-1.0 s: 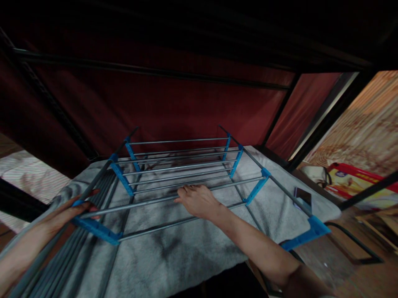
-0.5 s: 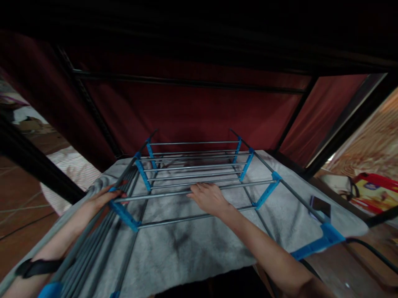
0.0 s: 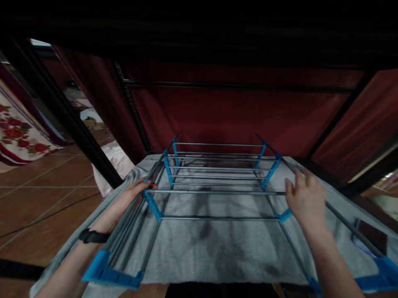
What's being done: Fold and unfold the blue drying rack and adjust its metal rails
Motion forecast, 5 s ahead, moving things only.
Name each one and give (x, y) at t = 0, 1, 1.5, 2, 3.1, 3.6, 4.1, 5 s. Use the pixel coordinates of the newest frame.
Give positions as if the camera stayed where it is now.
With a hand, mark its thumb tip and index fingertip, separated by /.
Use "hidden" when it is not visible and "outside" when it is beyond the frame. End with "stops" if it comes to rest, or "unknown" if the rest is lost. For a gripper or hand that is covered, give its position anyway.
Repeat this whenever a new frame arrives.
right hand: (286, 181)/(291, 172) (304, 191)/(309, 198) (270, 196)/(267, 185) (254, 200)/(251, 189) (245, 198)/(245, 193) stops

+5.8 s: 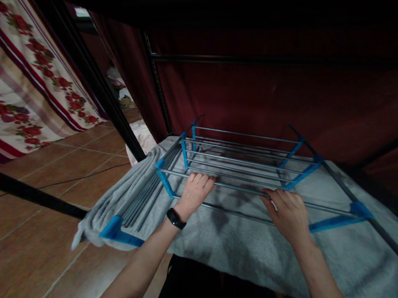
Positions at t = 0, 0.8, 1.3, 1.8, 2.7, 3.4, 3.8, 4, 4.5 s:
left hand: (213, 185)/(213, 181) (202, 178)/(200, 177) (204, 175)/(198, 179) (200, 179)/(201, 173) (194, 208)/(203, 201) (194, 211)/(203, 200) (191, 217)/(197, 204) (191, 221)/(195, 209) (188, 231)/(192, 219)
right hand: (263, 198)/(264, 193) (286, 199)/(280, 194) (283, 195)/(283, 200) (284, 198)/(281, 197) (267, 232)/(266, 219) stops

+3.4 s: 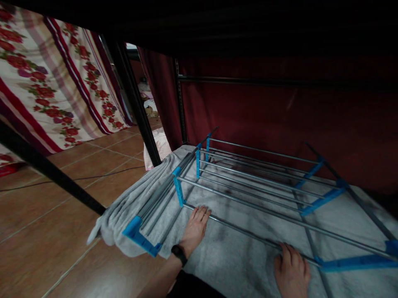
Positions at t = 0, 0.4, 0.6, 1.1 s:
left hand: (203, 222)/(212, 213) (199, 229)/(206, 216) (198, 233)/(204, 221) (195, 243)/(200, 231)

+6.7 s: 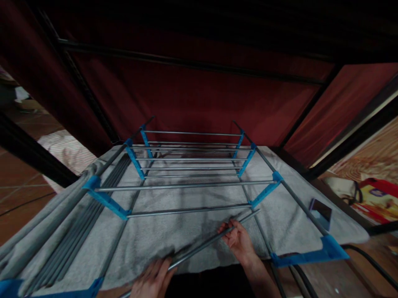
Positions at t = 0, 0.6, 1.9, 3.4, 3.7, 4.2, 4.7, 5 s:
grey metal rod: (200, 248) (194, 232) (194, 225) (195, 224) (194, 222) (194, 219) stops
left hand: (172, 269)/(174, 261) (173, 240)/(176, 236) (177, 233)/(178, 232) (176, 232)/(179, 226) (175, 232)/(177, 225) (174, 230)/(175, 224) stops

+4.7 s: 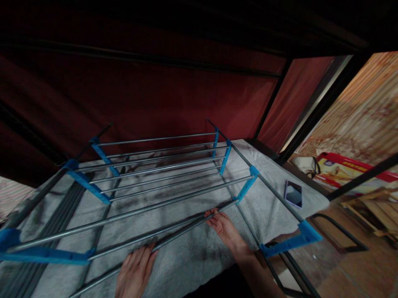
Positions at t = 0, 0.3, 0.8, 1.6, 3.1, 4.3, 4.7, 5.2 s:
left hand: (153, 257)/(156, 249) (153, 258)/(155, 249) (152, 257)/(155, 247) (152, 257)/(154, 248) (156, 247)/(158, 238) (161, 253)/(163, 248) (164, 253)/(164, 252) (161, 254)/(164, 248)
right hand: (216, 212)/(215, 213) (216, 213)/(215, 215) (215, 213)/(213, 214) (213, 212)/(212, 211) (218, 208)/(218, 209) (218, 219)/(219, 218) stops

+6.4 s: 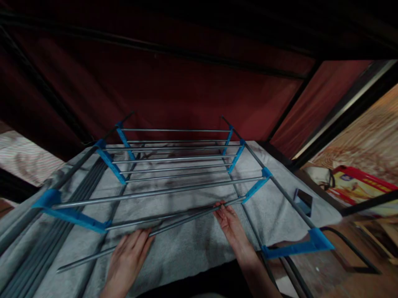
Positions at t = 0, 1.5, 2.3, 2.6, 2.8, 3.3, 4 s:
grey metal rod: (175, 224) (184, 218) (183, 217) (183, 217) (182, 216) stops
left hand: (150, 242)/(152, 234) (158, 236)/(158, 227) (159, 235)/(159, 227) (159, 234)/(160, 226) (160, 233)/(160, 226) (161, 227)/(161, 221) (163, 220)/(162, 219)
right hand: (223, 207)/(223, 204) (227, 201)/(229, 206) (228, 201)/(230, 205) (228, 201)/(230, 205) (228, 201)/(230, 204) (228, 204)/(228, 202) (228, 205)/(229, 204)

